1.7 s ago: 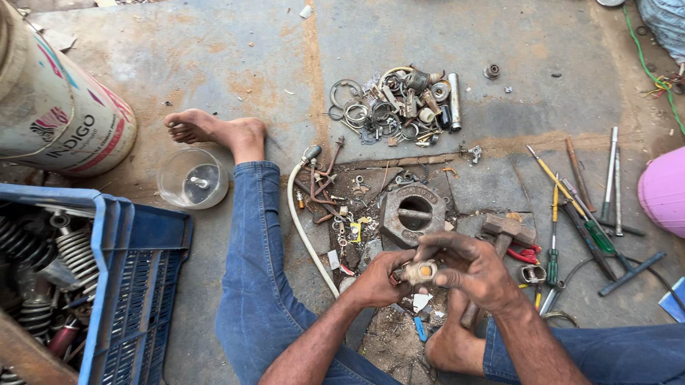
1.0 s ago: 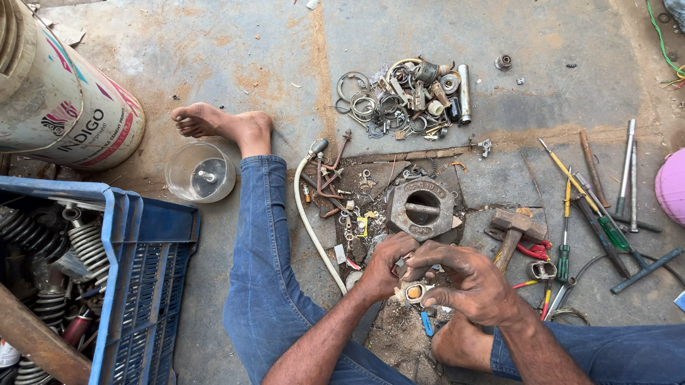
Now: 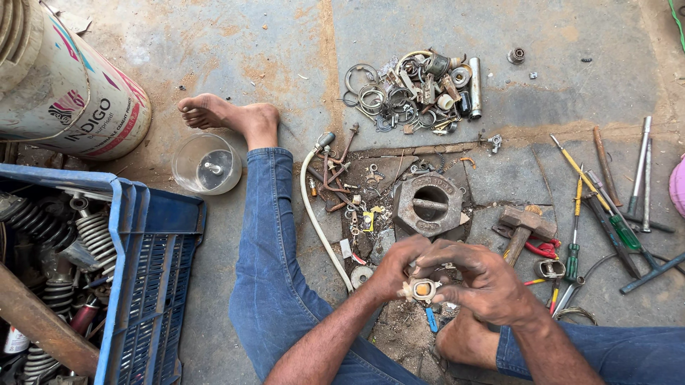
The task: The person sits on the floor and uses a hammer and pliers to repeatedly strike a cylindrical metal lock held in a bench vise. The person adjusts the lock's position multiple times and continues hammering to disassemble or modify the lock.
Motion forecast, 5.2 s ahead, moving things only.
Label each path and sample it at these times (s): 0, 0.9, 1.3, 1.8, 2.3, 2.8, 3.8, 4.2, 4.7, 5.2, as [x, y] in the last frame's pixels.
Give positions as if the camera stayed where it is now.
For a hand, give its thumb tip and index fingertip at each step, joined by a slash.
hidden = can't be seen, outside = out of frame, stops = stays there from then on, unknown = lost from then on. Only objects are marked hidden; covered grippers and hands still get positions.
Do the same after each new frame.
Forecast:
cylindrical metal lock: [422, 289] [433, 246] [437, 217] [428, 210] [407, 208] stops
pliers with pinkish-red handles: hidden [378, 233] [386, 225] [385, 227] [376, 226] [374, 224] [370, 226] [372, 226] [362, 208] [366, 222]
hammer with wooden handle: [517, 245] [517, 245] [517, 245] [517, 245] [516, 243] [514, 191] [433, 218] [542, 147] [412, 207] [412, 225]
left hand: [442, 282]/[437, 259] [388, 219]/[371, 218] [375, 230]/[373, 214] [384, 236]/[372, 224] [364, 235]/[357, 230] [369, 235]/[356, 227] [365, 235]/[355, 226] [360, 234]/[353, 227] [360, 225]/[349, 218] [361, 232]/[352, 225]
right hand: [435, 299]/[421, 265] [454, 255]/[437, 221] [437, 227]/[436, 201] [433, 217]/[430, 199] [490, 246]/[501, 257] [485, 222]/[496, 219] [446, 249]/[443, 243] [552, 199]/[529, 199] [433, 234]/[441, 242] [429, 242]/[443, 247]

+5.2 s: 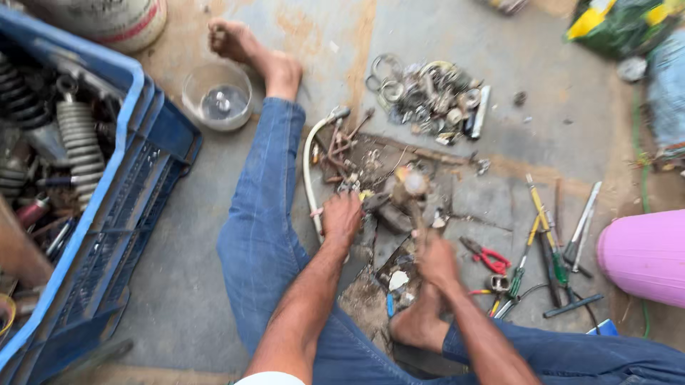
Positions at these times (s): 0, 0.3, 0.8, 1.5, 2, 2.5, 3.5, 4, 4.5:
cylindrical metal lock: [400, 202] [399, 203] [389, 188] [391, 193] [392, 196] [406, 180] stops
pliers with pinkish-red handles: [365, 205] [364, 213] [353, 206] [355, 218] [355, 211] [341, 206] [330, 196] [321, 195] [321, 196]
hammer with wooden handle: [416, 214] [457, 207] [466, 195] [409, 220] [432, 204] [457, 214] [499, 249] stops
left hand: [357, 213]/[351, 205] [352, 214]/[348, 208] [350, 215]/[338, 207] [346, 213]/[340, 204] [347, 220]/[341, 213] [341, 217]/[333, 205] [335, 208]/[321, 201] [329, 207]/[309, 201] [327, 206]/[312, 205]
right hand: [420, 236]/[429, 244] [458, 220]/[451, 243] [467, 216]/[447, 226] [406, 230]/[416, 229] [426, 226]/[426, 225] [441, 230]/[444, 237] [371, 215]/[373, 204] [373, 212]/[374, 207] [454, 206]/[457, 208]

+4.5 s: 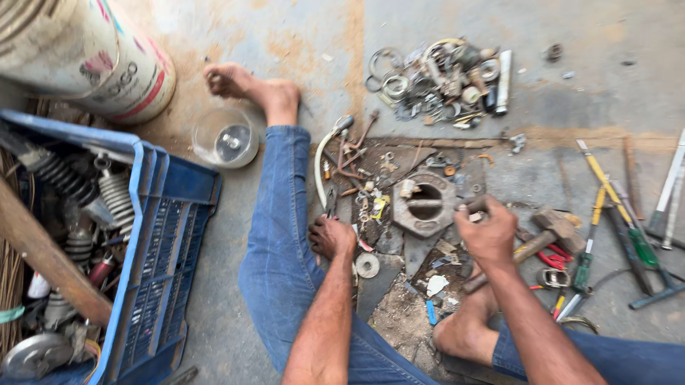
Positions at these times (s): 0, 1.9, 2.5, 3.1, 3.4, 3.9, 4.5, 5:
cylindrical metal lock: [409, 189] [409, 189] [409, 189] [414, 193] [421, 190] [423, 183] [424, 189] [422, 190]
pliers with pinkish-red handles: [330, 212] hidden [338, 208] [367, 205] [375, 204] [379, 203] [382, 204] [384, 205]
left hand: [337, 221]/[322, 222] [361, 226]/[356, 235] [351, 224]/[348, 222] [371, 221]/[363, 206] [376, 222]/[374, 207] [379, 226]/[378, 209] [384, 224]/[381, 210] [383, 226]/[383, 213]
right hand: [461, 210]/[465, 212] outside [656, 222]/[660, 200] [412, 206]/[416, 179] [422, 207]/[428, 176] [424, 198]/[428, 176] [425, 198]/[426, 181] [424, 203]/[427, 188]

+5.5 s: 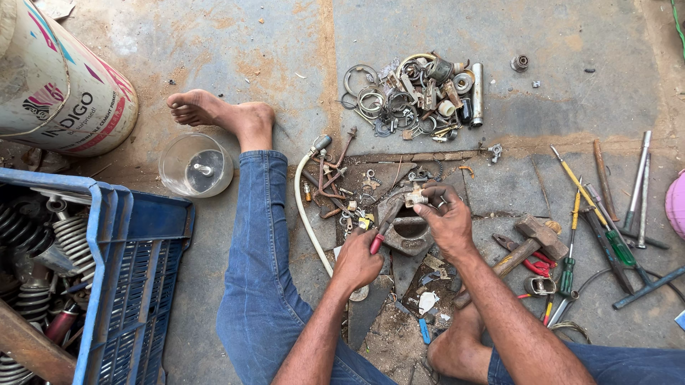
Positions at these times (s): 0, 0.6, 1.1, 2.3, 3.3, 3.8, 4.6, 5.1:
cylindrical metal lock: [415, 198] [414, 202] [387, 212] hidden [374, 219] [380, 224] [409, 238] [417, 252]
pliers with pinkish-red handles: [381, 233] [381, 235] [361, 237] [358, 241] [362, 240] [367, 242] [387, 250] [395, 257]
hammer with wooden handle: [521, 253] [521, 253] [521, 253] [413, 238] [427, 210] [435, 239] [494, 258] [492, 295]
left hand: [372, 261]/[378, 244] [370, 252]/[375, 238] [360, 259]/[351, 248] [352, 269]/[355, 259] [356, 261]/[354, 257] [364, 257]/[359, 259] [407, 276]/[388, 263] [410, 287]/[402, 274]
right hand: [416, 210]/[423, 196] [415, 212]/[418, 197] [473, 218]/[492, 208] [413, 255]/[426, 255] [425, 251]/[434, 243] [439, 259]/[449, 276] [476, 257]/[509, 261] [419, 261]/[413, 228]

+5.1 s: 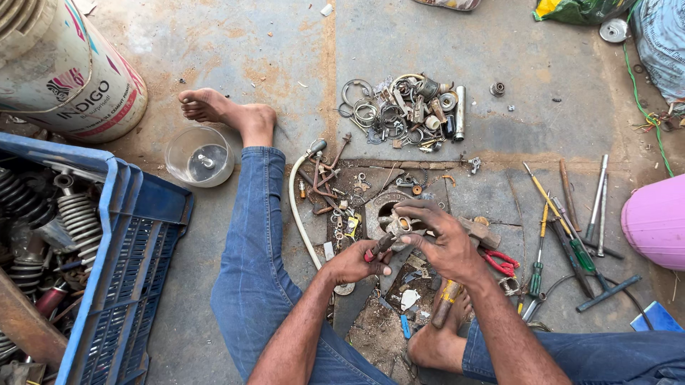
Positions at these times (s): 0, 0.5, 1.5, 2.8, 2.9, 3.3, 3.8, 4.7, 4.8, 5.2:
cylindrical metal lock: [399, 226] [409, 225] [362, 206] [361, 210] [362, 210] [367, 217] [369, 209] [360, 209] hidden hidden
pliers with pinkish-red handles: [378, 248] [382, 250] [347, 234] [328, 219] [329, 219] [331, 226] [336, 223] [336, 233] stops
hammer with wooden handle: [464, 259] [464, 259] [466, 255] [454, 211] [442, 199] [389, 222] [383, 213] [385, 219] [382, 217] [375, 226]
left hand: [391, 276]/[384, 264] [388, 270]/[392, 256] [352, 260]/[344, 256] [314, 220]/[314, 221] [315, 219]/[315, 222] [320, 221]/[319, 223] [322, 243]/[322, 234] [342, 247]/[330, 249] [347, 241]/[332, 249] [341, 246]/[328, 243]
right hand: [400, 241]/[396, 211] [406, 234]/[415, 211] [458, 240]/[473, 241] [443, 233]/[458, 230] [435, 223]/[445, 217] [387, 231]/[403, 231] [391, 233]/[401, 232] [393, 236]/[407, 239] [391, 236]/[404, 240] [382, 238]/[398, 241]

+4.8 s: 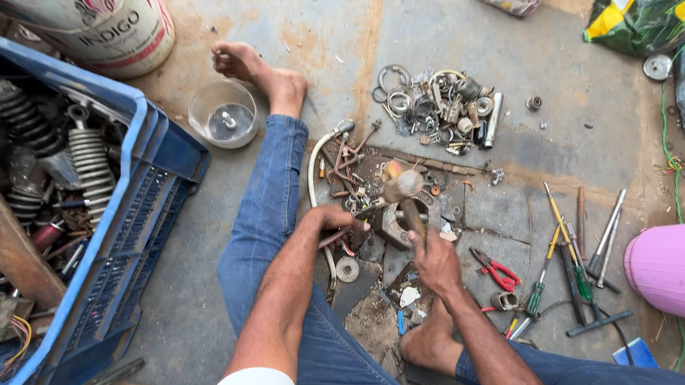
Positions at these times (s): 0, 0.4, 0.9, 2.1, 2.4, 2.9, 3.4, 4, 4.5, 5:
cylindrical metal lock: hidden hidden hidden [383, 208] [384, 203] [394, 200] [398, 213] [398, 202] stops
pliers with pinkish-red handles: [353, 221] [353, 221] [351, 223] [352, 215] [355, 212] [365, 211] [367, 223] [367, 208] stops
hammer with wooden handle: [412, 215] [404, 223] [407, 214] [419, 208] [457, 222] [479, 256] [483, 247] stops
left hand: [363, 232]/[345, 237] [355, 236]/[341, 231] [352, 246]/[346, 243] [343, 232]/[338, 218] [343, 228]/[340, 214] [358, 225]/[350, 211] [357, 238]/[353, 223] [357, 216]/[372, 193] [351, 207]/[353, 191] [353, 205]/[354, 196]
right hand: [414, 235]/[423, 241] [404, 235]/[417, 242] [408, 229]/[417, 236] [421, 229]/[436, 223] [453, 234]/[447, 245] [463, 265]/[473, 273] [403, 221]/[400, 204] [404, 209]/[402, 198] [407, 205]/[404, 193] [411, 209]/[408, 192]

